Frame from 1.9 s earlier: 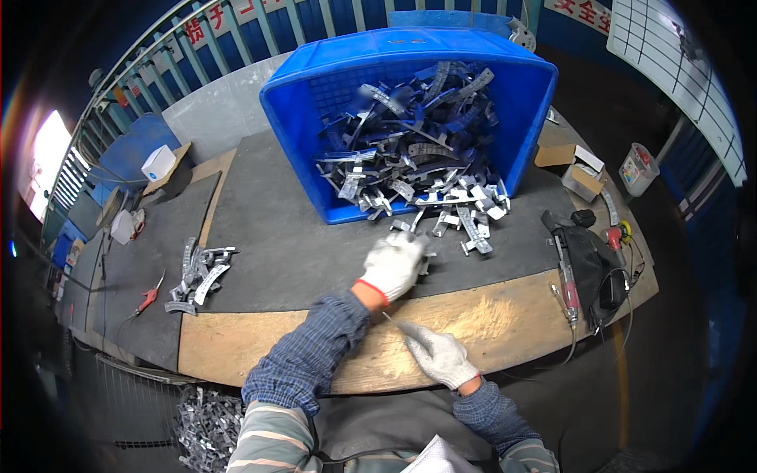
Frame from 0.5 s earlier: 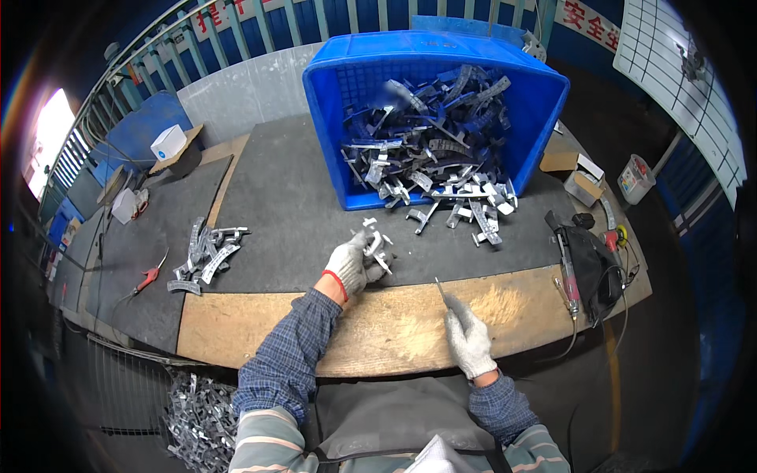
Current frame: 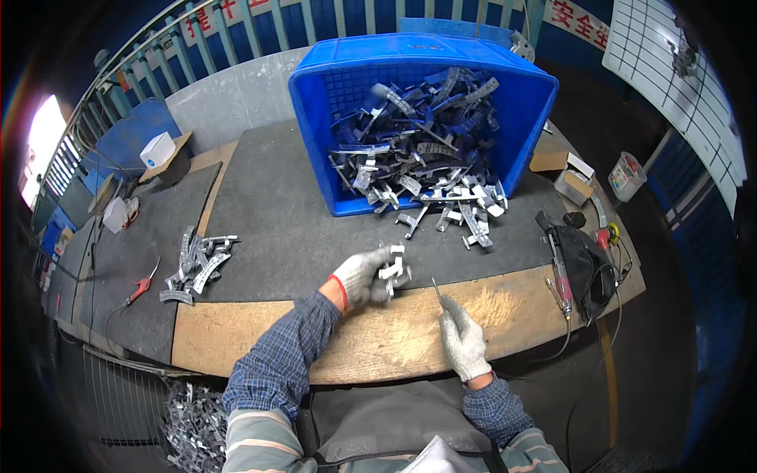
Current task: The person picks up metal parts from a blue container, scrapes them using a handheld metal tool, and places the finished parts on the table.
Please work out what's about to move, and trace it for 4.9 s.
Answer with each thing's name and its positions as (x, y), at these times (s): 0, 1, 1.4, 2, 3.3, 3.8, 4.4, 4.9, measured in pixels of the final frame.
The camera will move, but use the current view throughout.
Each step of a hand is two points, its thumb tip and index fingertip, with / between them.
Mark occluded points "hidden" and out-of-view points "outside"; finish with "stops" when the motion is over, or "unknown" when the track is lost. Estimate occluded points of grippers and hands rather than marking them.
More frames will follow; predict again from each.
thin metal scraping tool: (436, 290) (454, 263) (382, 305) (387, 308) (376, 333) (401, 318) (395, 319) (401, 291)
curved metal bracket: (390, 274) (375, 312) (380, 320) (326, 299) (373, 300) (217, 260) stops
curved metal bracket: (397, 257) (454, 268) (454, 268) (454, 268) (454, 268) (454, 268) (463, 269) (388, 289)
left hand: (388, 248)/(397, 254) (380, 313)/(378, 297) (383, 320)/(379, 293) (334, 289)/(326, 272) (354, 312)/(356, 283) (300, 258)/(292, 229) (445, 273)/(464, 255) (384, 290)/(385, 270)
right hand: (442, 316)/(445, 298) (454, 289)/(457, 276) (411, 330)/(395, 307) (412, 338)/(397, 313) (397, 342)/(393, 333) (415, 333)/(412, 321) (412, 340)/(407, 325) (423, 322)/(416, 298)

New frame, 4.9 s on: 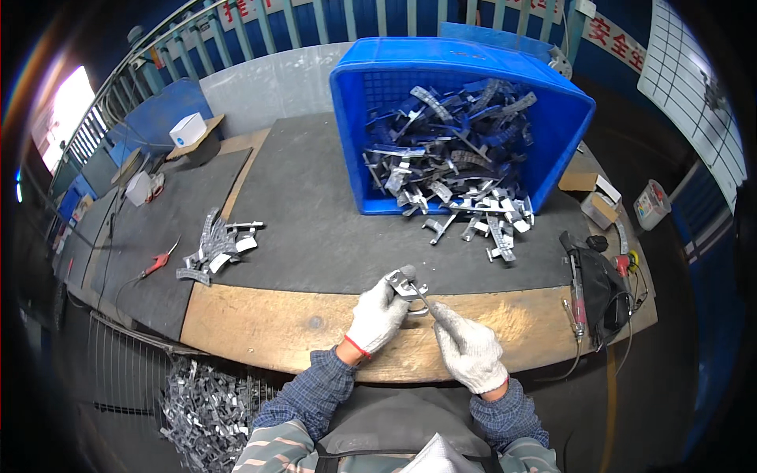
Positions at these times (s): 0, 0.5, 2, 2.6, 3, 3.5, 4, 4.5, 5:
thin metal scraping tool: (422, 297) (407, 308) (396, 312) (405, 322) (437, 308) (442, 306) (592, 217) hidden hidden
curved metal bracket: (408, 292) (402, 307) (349, 288) (394, 296) (250, 236) stops
left hand: (405, 293)/(407, 273) (393, 313)/(399, 282) (349, 283)/(342, 264) (378, 303)/(377, 272) (285, 238)/(264, 223) (442, 197)/(450, 174) (396, 180)/(362, 146) (354, 141)/(339, 126) (335, 157)/(324, 147)
right hand: (440, 329)/(436, 305) (430, 342)/(420, 315) (417, 338)/(408, 319) (424, 339)/(419, 336) (449, 325)/(451, 323) (451, 324)/(450, 321) (577, 221)/(567, 227) (577, 169)/(568, 170) (585, 216)/(577, 215)

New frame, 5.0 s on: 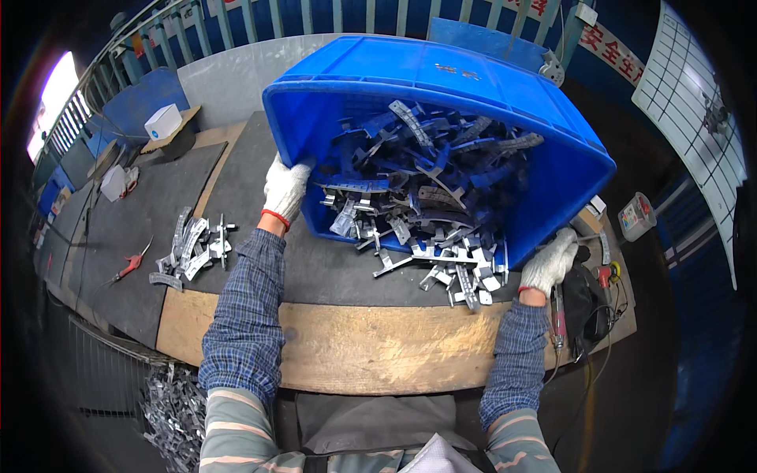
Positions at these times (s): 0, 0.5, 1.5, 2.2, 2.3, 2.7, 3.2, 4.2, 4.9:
thin metal scraping tool: hidden hidden hidden hidden hidden (409, 313) (419, 311) hidden (354, 363)
curved metal bracket: hidden (352, 236) (346, 282) (325, 339) (332, 342) (318, 296) (336, 342) (339, 355) (341, 359)
curved metal bracket: hidden hidden hidden (342, 318) (358, 323) (347, 258) (361, 338) (353, 296) (353, 296)
left hand: (311, 159)/(300, 147) (314, 178)/(298, 164) (354, 311)/(347, 284) (329, 345)/(328, 327) (327, 345)/(328, 331) (306, 297)/(317, 289) (334, 351)/(335, 327) (336, 346)/(332, 319) (339, 359)/(334, 326)
right hand: (570, 229)/(561, 227) (578, 244)/(571, 240) (446, 317)/(449, 314) (420, 313)/(413, 314) (425, 320)/(418, 319) (412, 327)/(410, 320) (413, 332)/(414, 324) (412, 332)/(423, 309) (381, 386)/(370, 370)

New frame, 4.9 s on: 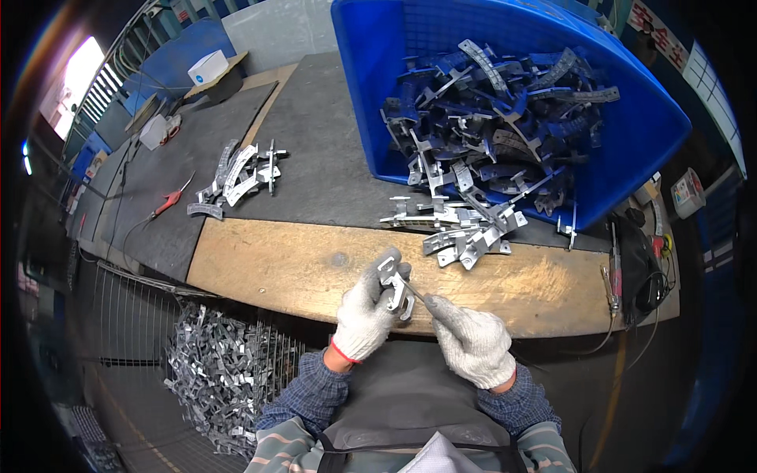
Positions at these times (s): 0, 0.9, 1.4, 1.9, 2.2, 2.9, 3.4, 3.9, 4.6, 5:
thin metal scraping tool: (413, 291) (415, 289) (426, 310) (409, 314) (417, 306) (426, 308) (432, 262) (435, 288) (423, 291) (420, 292)
curved metal bracket: (396, 287) (362, 269) (399, 303) (388, 236) (221, 178) (223, 169) stops
curved metal bracket: (416, 218) (416, 218) (416, 218) (416, 218) (416, 218) (436, 216) (419, 261) (432, 279) (376, 256) (374, 268)
left hand: (392, 291)/(390, 252) (362, 266)/(345, 242) (402, 316)/(401, 279) (381, 262)/(377, 236) (238, 171)/(226, 177) (421, 222)/(438, 195) (409, 264)/(415, 229) (415, 289)/(434, 256) (378, 256)/(368, 228) (374, 266)/(359, 237)
right hand: (440, 321)/(431, 300) (441, 322)/(429, 294) (440, 315)/(432, 298) (434, 328)/(429, 315) (436, 326)/(431, 313) (445, 333)/(439, 311) (459, 301)/(453, 273) (449, 305)/(439, 280) (447, 327)/(440, 297) (441, 323)/(432, 299)

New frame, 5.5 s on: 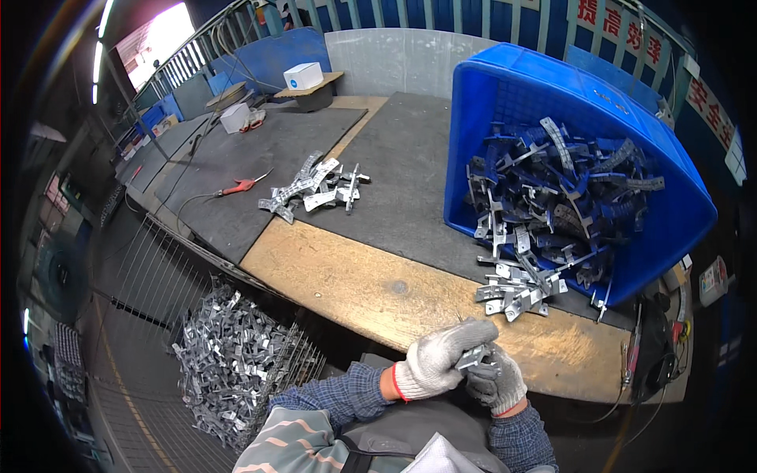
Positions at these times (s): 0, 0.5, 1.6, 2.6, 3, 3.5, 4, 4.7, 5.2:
thin metal scraping tool: (454, 336) (445, 340) hidden (471, 323) (479, 313) (457, 314) (464, 335) (464, 327) (465, 328)
curved metal bracket: (475, 358) (466, 305) hidden hidden hidden hidden hidden hidden hidden
curved metal bracket: hidden hidden (527, 283) (412, 243) (420, 261) (447, 320) (453, 335) (419, 304) (464, 366)
left hand: (465, 354)/(485, 328) (448, 316)/(461, 287) (515, 302)/(528, 288) (408, 253)/(398, 230) (426, 271)/(422, 240) (449, 319)/(455, 306) (442, 331)/(464, 308) (424, 297)/(417, 272) (454, 356)/(480, 333)
right hand: (484, 347)/(474, 342) (464, 359)/(461, 349) (469, 352)/(471, 339) (480, 349)/(481, 330) (486, 343)/(488, 323) (474, 348)/(471, 326) (479, 345)/(458, 332) (480, 359)/(476, 334) (475, 347)/(459, 339)

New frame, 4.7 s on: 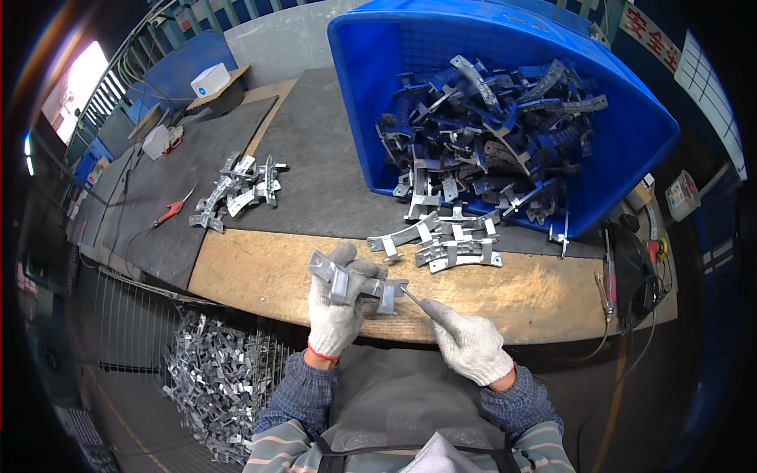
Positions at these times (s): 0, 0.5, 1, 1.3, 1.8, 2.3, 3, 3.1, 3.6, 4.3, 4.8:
thin metal scraping tool: (412, 297) (414, 297) (416, 297) (409, 299) (411, 296) (409, 276) (410, 298) (403, 293) (408, 290) (422, 288) (431, 287)
curved metal bracket: (357, 284) (422, 338) (279, 218) (276, 181) stops
curved metal bracket: (403, 236) (403, 236) (403, 236) (403, 236) (403, 238) (399, 279) (401, 290) (398, 287) (348, 259) (420, 320) (234, 181)
left hand: (359, 276)/(348, 251) (408, 330)/(428, 301) (285, 218)/(281, 216) (253, 178)/(244, 173) (394, 250)/(396, 229) (393, 283)/(398, 254) (387, 296)/(403, 263) (389, 298)/(403, 265) (344, 250)/(337, 232) (422, 317)/(419, 284) (255, 190)/(238, 187)
right hand: (438, 326)/(426, 301) (431, 314)/(413, 309) (432, 319)/(425, 304) (431, 321)/(423, 304) (433, 320)/(426, 299) (434, 312)/(425, 282) (430, 311)/(417, 284) (424, 313)/(417, 283) (431, 320)/(423, 296) (430, 311)/(416, 310) (450, 308)/(445, 293)

